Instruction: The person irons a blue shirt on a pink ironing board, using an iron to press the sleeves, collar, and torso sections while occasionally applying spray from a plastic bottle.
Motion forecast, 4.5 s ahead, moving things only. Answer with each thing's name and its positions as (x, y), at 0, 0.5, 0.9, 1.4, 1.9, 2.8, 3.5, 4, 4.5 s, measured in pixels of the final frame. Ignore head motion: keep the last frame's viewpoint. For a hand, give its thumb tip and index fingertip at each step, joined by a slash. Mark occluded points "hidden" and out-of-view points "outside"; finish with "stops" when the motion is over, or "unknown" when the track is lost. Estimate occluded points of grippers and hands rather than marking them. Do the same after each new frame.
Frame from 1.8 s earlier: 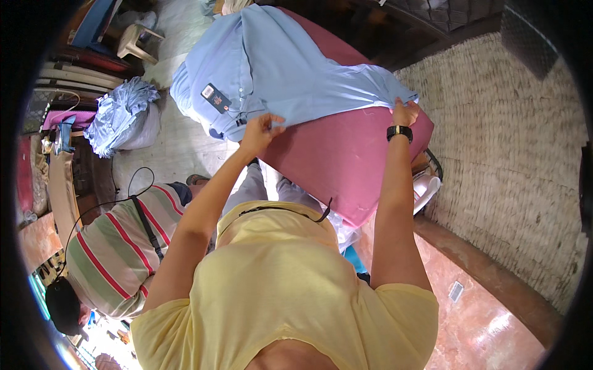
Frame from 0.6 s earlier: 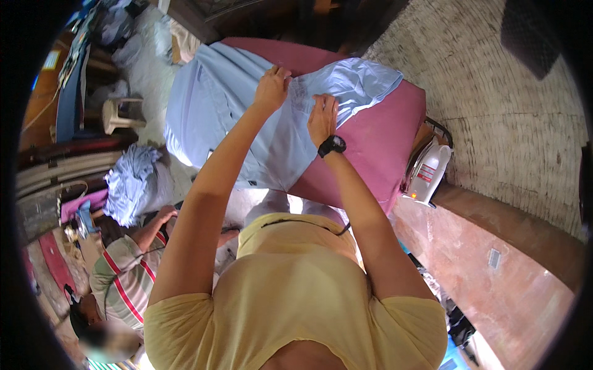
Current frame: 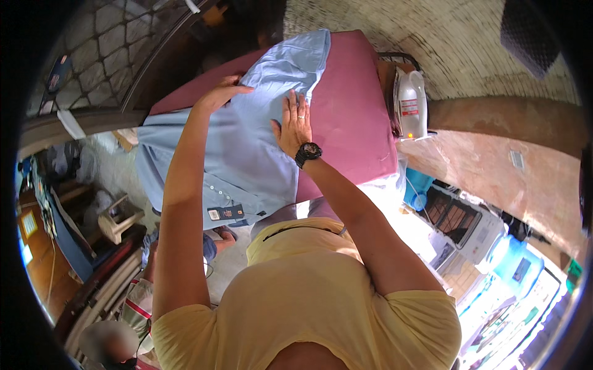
light blue shirt: (246, 148) (236, 148) (231, 141) (220, 149) (230, 145) (227, 154) (223, 155) stops
white clothes iron: (411, 105) (411, 105) (411, 105) (406, 100) (274, 123) (250, 103) (276, 141) (266, 111) (271, 137)
left hand: (253, 89)/(252, 82) (260, 89)/(263, 83) (300, 119)/(300, 97) (303, 114)/(305, 96) (254, 67)/(250, 62) (237, 106)/(229, 101) (232, 103)/(228, 96) (220, 90)/(221, 87) (224, 83)/(223, 84)
right hand: (273, 123)/(286, 98) (273, 123)/(292, 97) (373, 100)/(390, 96) (405, 80)/(412, 84) (265, 121)/(288, 117) (238, 92)/(260, 88) (272, 141)/(289, 130) (260, 97)/(282, 98) (270, 130)/(285, 120)

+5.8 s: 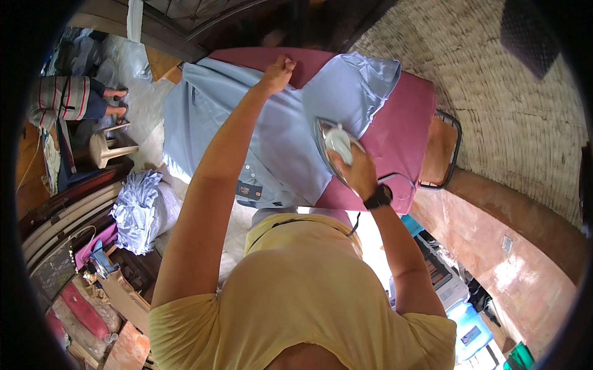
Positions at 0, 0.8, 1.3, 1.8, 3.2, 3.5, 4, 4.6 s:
white clothes iron: (339, 153) (322, 106) (350, 110) (341, 80) (324, 118) (348, 116) (337, 145) (350, 117)
right hand: (331, 146)/(343, 138) (311, 94)/(327, 98) (343, 89)/(356, 100) (331, 59)/(348, 70) (314, 106)/(331, 113) (340, 96)/(352, 101) (327, 134)/(339, 131) (344, 95)/(356, 101)

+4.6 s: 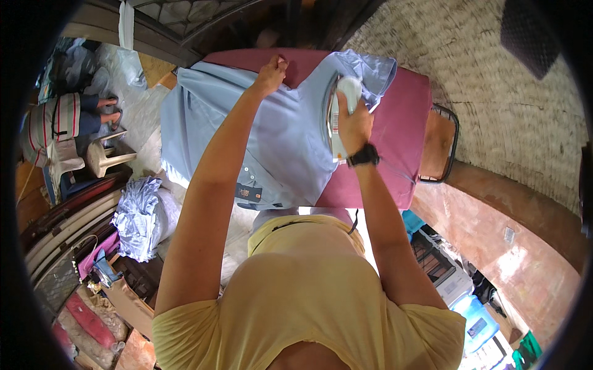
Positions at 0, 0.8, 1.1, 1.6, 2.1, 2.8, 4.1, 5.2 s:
white clothes iron: (346, 115) (332, 134) (347, 114) (344, 98) (339, 127) (352, 92) (345, 151) (323, 120)
left hand: (285, 63)/(285, 65) (281, 68)/(283, 64) (280, 71)/(283, 64) (283, 63)/(282, 63) (350, 60)/(350, 48) (301, 81)/(294, 76) (277, 65)/(278, 67) (277, 65)/(278, 67)
right hand: (338, 93)/(351, 98) (320, 132)/(337, 132) (333, 99)/(349, 105) (334, 75)/(345, 86) (329, 105)/(325, 124) (336, 68)/(333, 87) (329, 135)/(333, 135) (308, 95)/(311, 108)

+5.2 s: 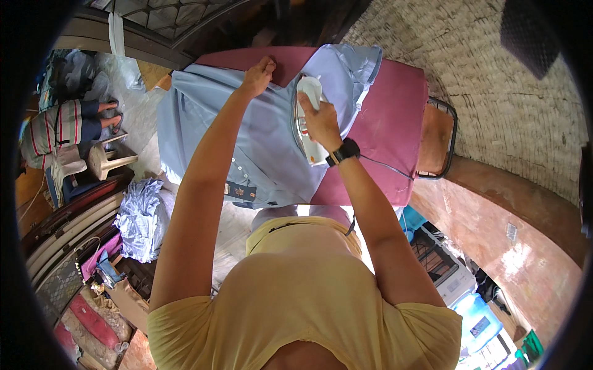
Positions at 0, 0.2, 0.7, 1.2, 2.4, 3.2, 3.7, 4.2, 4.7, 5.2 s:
light blue shirt: (258, 132) (258, 132) (269, 138) (257, 145) (193, 154) (165, 174) (143, 139) (123, 341) outside (359, 341)
white clothes iron: (311, 116) (307, 79) (405, 177) (436, 144) (437, 155) stops
left hand: (271, 64)/(273, 66) (270, 59)/(273, 66) (274, 85)/(269, 79) (264, 76)/(260, 68) (202, 55)/(210, 49) (86, 91)/(94, 90) unknown
right hand: (299, 91)/(304, 105) (295, 54)/(302, 75) (409, 154)/(407, 163) (438, 124)/(447, 137) (200, 184)/(205, 185) (197, 186)/(199, 184) (204, 150)/(204, 142) (348, 184)/(334, 170) (523, 208)/(537, 160) (555, 152)/(561, 130)

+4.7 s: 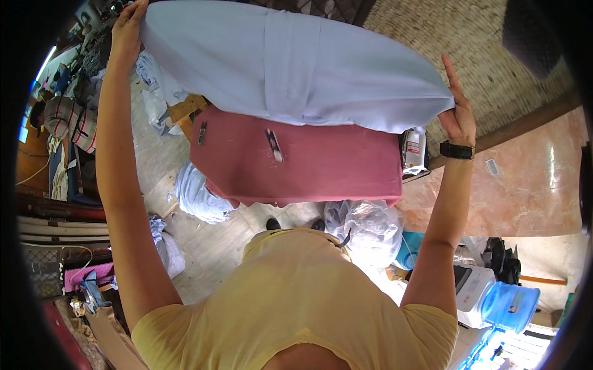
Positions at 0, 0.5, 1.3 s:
light blue shirt: (292, 69) (342, 76) (319, 98)
left hand: (143, 5)/(146, 0) (205, 23)/(207, 16) (193, 134)/(194, 123)
right hand: (446, 86)/(438, 65) (464, 70)/(462, 58) (433, 114)/(427, 104)

